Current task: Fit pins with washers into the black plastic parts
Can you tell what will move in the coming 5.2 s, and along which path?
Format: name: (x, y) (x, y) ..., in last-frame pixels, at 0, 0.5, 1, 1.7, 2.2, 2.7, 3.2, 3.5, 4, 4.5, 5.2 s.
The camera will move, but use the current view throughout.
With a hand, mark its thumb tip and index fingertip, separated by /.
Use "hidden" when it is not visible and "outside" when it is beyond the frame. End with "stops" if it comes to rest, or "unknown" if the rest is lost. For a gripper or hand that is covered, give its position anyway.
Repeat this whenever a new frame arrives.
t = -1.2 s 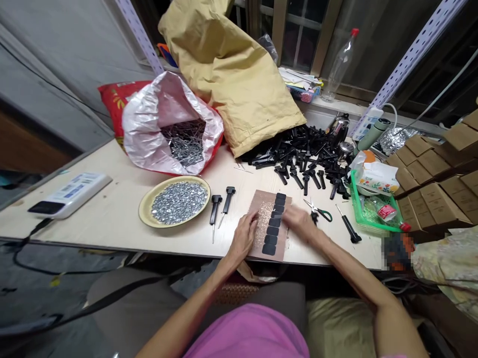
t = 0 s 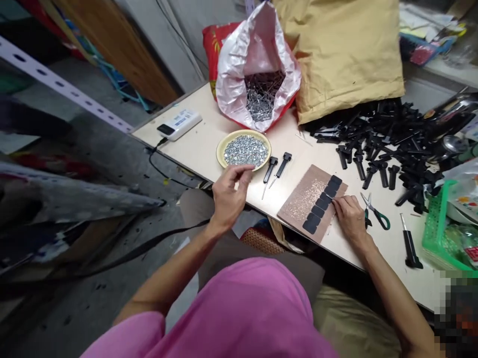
black plastic part with pin: (335, 201) (336, 202) (336, 201) (298, 175) (274, 164) (280, 167) (279, 169) (279, 170) (284, 173) (343, 198) (347, 195)
left hand: (253, 176)/(258, 173) (251, 162)/(256, 165) (251, 156)/(248, 159) (260, 148)/(256, 150) (254, 144)/(256, 146) (264, 149)/(264, 153) (270, 153)/(269, 156) (270, 152)/(269, 155) (269, 153)/(268, 155) (303, 188)/(306, 180) (308, 204)/(317, 192)
right hand: (334, 201)/(331, 204) (335, 202)/(332, 205) (337, 202)/(334, 205) (293, 170)/(285, 169) (267, 158)/(260, 157) (273, 162)/(273, 165) (276, 164)/(274, 167) (276, 165)/(274, 166) (276, 167)/(274, 168) (341, 195)/(335, 197) (340, 205)/(332, 211)

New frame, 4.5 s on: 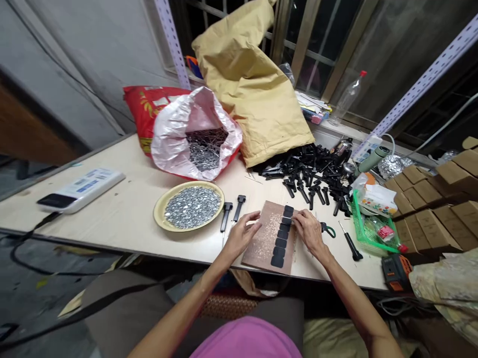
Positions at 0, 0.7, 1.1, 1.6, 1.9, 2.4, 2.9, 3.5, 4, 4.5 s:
black plastic part with pin: (294, 220) (297, 216) (289, 244) (289, 241) (296, 335) hidden hidden hidden hidden hidden
black plastic part with pin: (239, 208) (239, 208) (239, 208) (239, 208) (239, 208) (239, 208) (241, 202) (239, 202) (214, 205) (224, 205)
left hand: (260, 223)/(261, 214) (268, 235)/(274, 221) (263, 235)/(273, 220) (262, 234)/(272, 221) (265, 234)/(272, 221) (230, 236)/(235, 227) (196, 206)/(203, 210) (187, 197)/(190, 199) (192, 192)/(191, 195) (202, 195)/(202, 194)
right hand: (292, 218)/(289, 221) (294, 226)/(290, 233) (291, 235)/(289, 240) (287, 242)/(286, 247) (273, 318)/(276, 323) (265, 292)/(255, 301) (239, 218)/(235, 222) (232, 201)/(225, 201) (213, 207)/(195, 198) (221, 207)/(208, 199)

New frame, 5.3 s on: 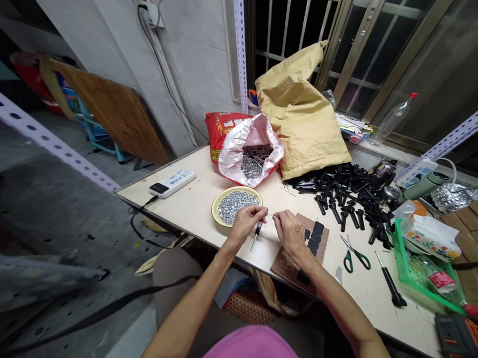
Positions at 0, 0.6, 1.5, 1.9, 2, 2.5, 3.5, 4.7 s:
black plastic part with pin: (279, 219) (282, 224) (320, 234) (319, 249) (315, 263) (326, 236) hidden hidden
black plastic part with pin: (258, 228) (258, 228) (258, 228) (258, 228) (258, 228) (258, 228) (258, 228) (267, 232)
left hand: (271, 210)/(267, 211) (276, 216)/(272, 217) (287, 231)/(287, 221) (294, 250)/(300, 237) (292, 249)/(299, 236) (287, 250)/(299, 236) (256, 240)/(251, 237) (240, 212)/(244, 214)
right hand: (274, 217)/(272, 219) (277, 222)/(275, 222) (316, 232)/(312, 233) (319, 248)/(314, 253) (316, 255)/(310, 261) (322, 243)/(316, 249) unknown

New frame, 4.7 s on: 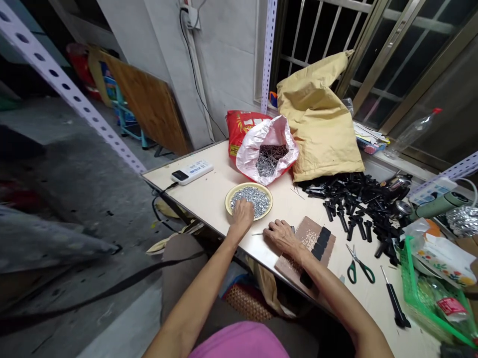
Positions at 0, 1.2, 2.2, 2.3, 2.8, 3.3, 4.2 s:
black plastic part with pin: (273, 232) (275, 215) (286, 225) (287, 225) (289, 230) (298, 237) (332, 246)
left hand: (251, 208)/(253, 210) (264, 199)/(261, 201) (280, 215)/(277, 215) (281, 216)/(278, 216) (284, 218)/(281, 218) (293, 228)/(290, 224) (291, 251)/(305, 238)
right hand: (267, 233)/(267, 235) (271, 214)/(263, 204) (282, 222)/(280, 225) (283, 222)/(281, 226) (284, 225)/(282, 225) (297, 234)/(291, 233) (325, 254)/(318, 258)

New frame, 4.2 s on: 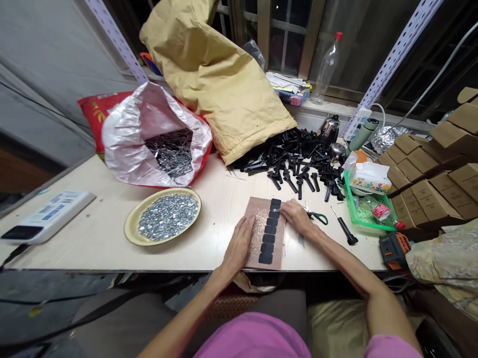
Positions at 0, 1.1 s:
black plastic part with pin: (282, 210) (269, 292)
right hand: (276, 220)/(274, 226) (269, 266)/(262, 273)

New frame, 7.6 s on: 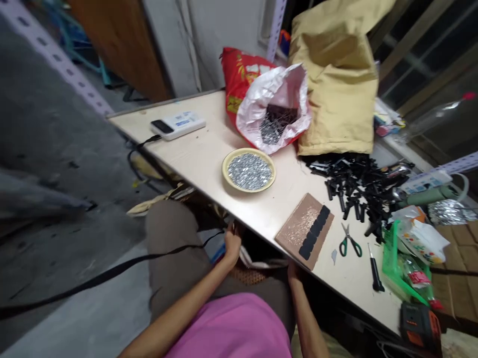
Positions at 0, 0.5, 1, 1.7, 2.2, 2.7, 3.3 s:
bunch of black plastic parts: hidden hidden (339, 189) (311, 197) (304, 198) (298, 189) (296, 185)
black plastic part: hidden hidden hidden hidden (343, 183) (300, 189) hidden
left hand: (239, 226)/(240, 222) (243, 245)/(242, 247) (311, 246)/(305, 252) (323, 196)/(316, 198) (315, 196)/(311, 195) (315, 191)/(308, 190) (309, 185)/(302, 183)

